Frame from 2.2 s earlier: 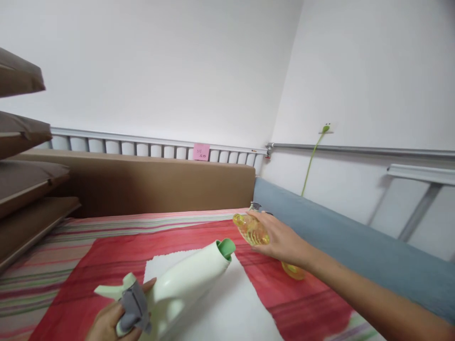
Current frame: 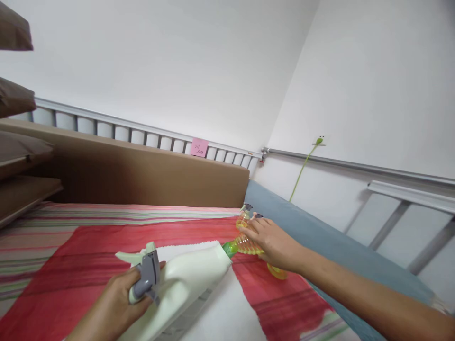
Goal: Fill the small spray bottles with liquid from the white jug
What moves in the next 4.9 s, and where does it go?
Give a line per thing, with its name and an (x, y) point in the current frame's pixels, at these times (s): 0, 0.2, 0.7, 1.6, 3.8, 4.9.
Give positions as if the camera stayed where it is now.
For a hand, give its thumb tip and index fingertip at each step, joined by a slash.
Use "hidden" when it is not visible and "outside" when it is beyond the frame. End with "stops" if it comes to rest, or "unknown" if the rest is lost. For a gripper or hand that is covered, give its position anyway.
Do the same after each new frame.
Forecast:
white detergent jug with green spout: (186, 287) (186, 288) (185, 289) (190, 279) (178, 268) (178, 268)
ribbed yellow spray bottle: (249, 246) (248, 243) (242, 241) (236, 221) outside outside
grey trigger spray head: (145, 273) (145, 273) (145, 273) (144, 280) (17, 282) (120, 317)
left hand: (147, 293)/(161, 269) (148, 293)/(161, 270) (149, 294)/(162, 269) (160, 294)/(160, 278) (13, 296)/(78, 241) outside/(175, 326)
right hand: (264, 247)/(239, 231) (261, 243)/(238, 230) (254, 241)/(234, 232) (243, 221)/(224, 210) outside outside/(163, 302)

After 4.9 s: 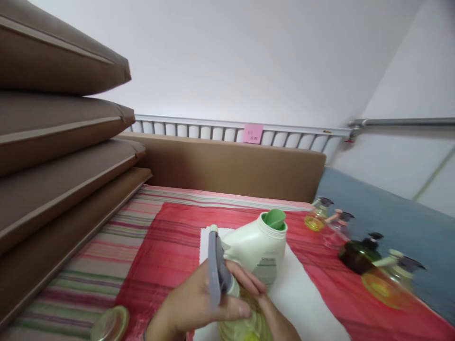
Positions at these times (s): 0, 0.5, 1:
ribbed yellow spray bottle: (243, 324) (201, 274) (173, 221)
grey trigger spray head: (217, 267) (201, 229) (177, 195)
left hand: (254, 313)/(263, 292) (213, 253)/(209, 235) (151, 230)/(141, 217)

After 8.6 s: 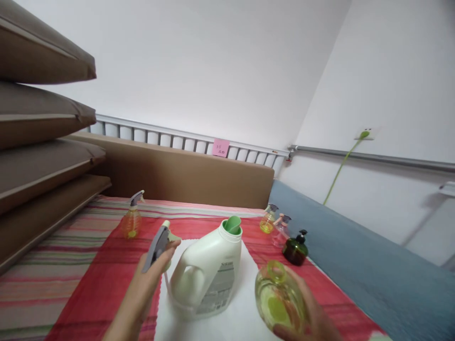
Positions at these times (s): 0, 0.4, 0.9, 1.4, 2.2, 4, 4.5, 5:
white detergent jug with green spout: (209, 271) (214, 271) (224, 265) (243, 302) (245, 300) (234, 298) (220, 296) (231, 275)
round yellow spray bottle: (280, 300) (283, 288) (321, 298) (322, 282) (310, 257) (293, 239) (296, 243) (298, 304)
grey trigger spray head: (159, 245) (170, 260) (167, 260) (194, 266) (202, 262) (199, 268) (181, 275) (193, 268)
left hand: (174, 245)/(177, 241) (182, 264)/(184, 253) (191, 267)/(188, 244) (214, 280)/(210, 257) (223, 278)/(218, 255) (218, 283)/(216, 258) (206, 282)/(198, 259) unknown
right hand: (274, 318)/(279, 265) (280, 297)/(283, 258) (322, 311)/(319, 269) (330, 304)/(320, 258) (320, 266)/(297, 240) (289, 247)/(275, 243) (311, 270)/(292, 230) unknown

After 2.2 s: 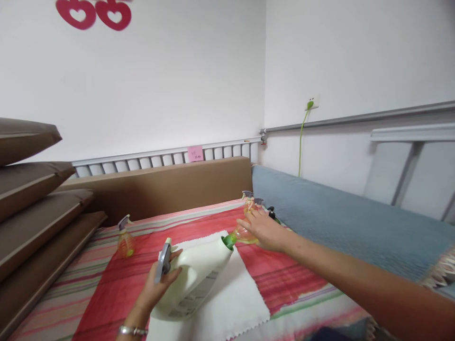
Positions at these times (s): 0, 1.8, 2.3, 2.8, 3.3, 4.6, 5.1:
white detergent jug with green spout: (195, 278) (191, 279) (180, 280) (193, 263) (204, 250) (203, 245) (203, 245)
round yellow spray bottle: (248, 232) (234, 222) (230, 225) (242, 270) (255, 320) (226, 338) outside
grey trigger spray head: (164, 260) (164, 265) (146, 273) (159, 265) (170, 259) (193, 297) (193, 302)
left hand: (180, 267)/(180, 251) (177, 271)/(179, 253) (165, 273)/(163, 258) unknown
right hand: (257, 237)/(238, 222) (230, 229)/(222, 229) (240, 242)/(229, 216) unknown

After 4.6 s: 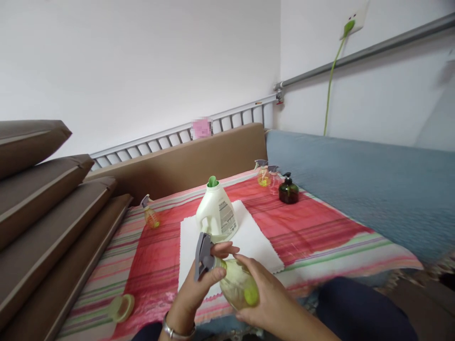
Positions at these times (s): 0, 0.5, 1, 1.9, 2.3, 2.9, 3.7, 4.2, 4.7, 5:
round yellow spray bottle: (239, 285) (237, 293) (237, 298) (229, 291) (228, 286) (230, 287) (210, 288) (198, 289) (200, 296) (208, 291)
grey trigger spray head: (205, 256) (204, 260) (211, 260) (195, 253) (196, 246) (198, 245) (198, 246) (181, 246) (177, 247) (184, 246)
left hand: (224, 268)/(228, 245) (222, 281)/(230, 250) (229, 285)/(233, 256) (213, 277)/(222, 257) (201, 253)/(211, 243) (204, 252)/(213, 248) (198, 261)/(204, 251) (179, 260)/(187, 251) (177, 260)/(183, 252) (182, 258)/(189, 253)
right hand: (243, 316)/(235, 257) (242, 333)/(230, 263) (240, 338)/(229, 265) (234, 323)/(221, 258) (230, 318)/(227, 259) (231, 316)/(222, 261) unknown

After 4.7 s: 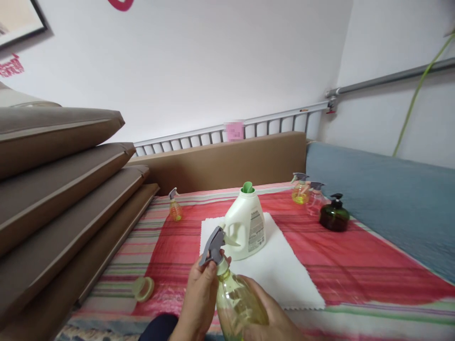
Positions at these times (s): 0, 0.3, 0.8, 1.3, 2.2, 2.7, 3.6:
round yellow spray bottle: (240, 308) (243, 304) (244, 296) (247, 309) (247, 301) (245, 300) (256, 313)
grey trigger spray head: (214, 247) (220, 248) (217, 249) (220, 249) (221, 229) (213, 244) (219, 253)
left hand: (215, 261)/(219, 254) (219, 260)/(223, 256) (227, 261)/(224, 250) (223, 256)/(227, 248) (221, 267)/(225, 249) (220, 253)/(224, 245) (222, 263)/(229, 260)
right hand: (248, 330)/(229, 279) (242, 324)/(236, 271) (243, 319)/(243, 267) (248, 321)/(241, 279) (250, 327)/(240, 268) (243, 324)/(244, 271) (262, 301)/(252, 280)

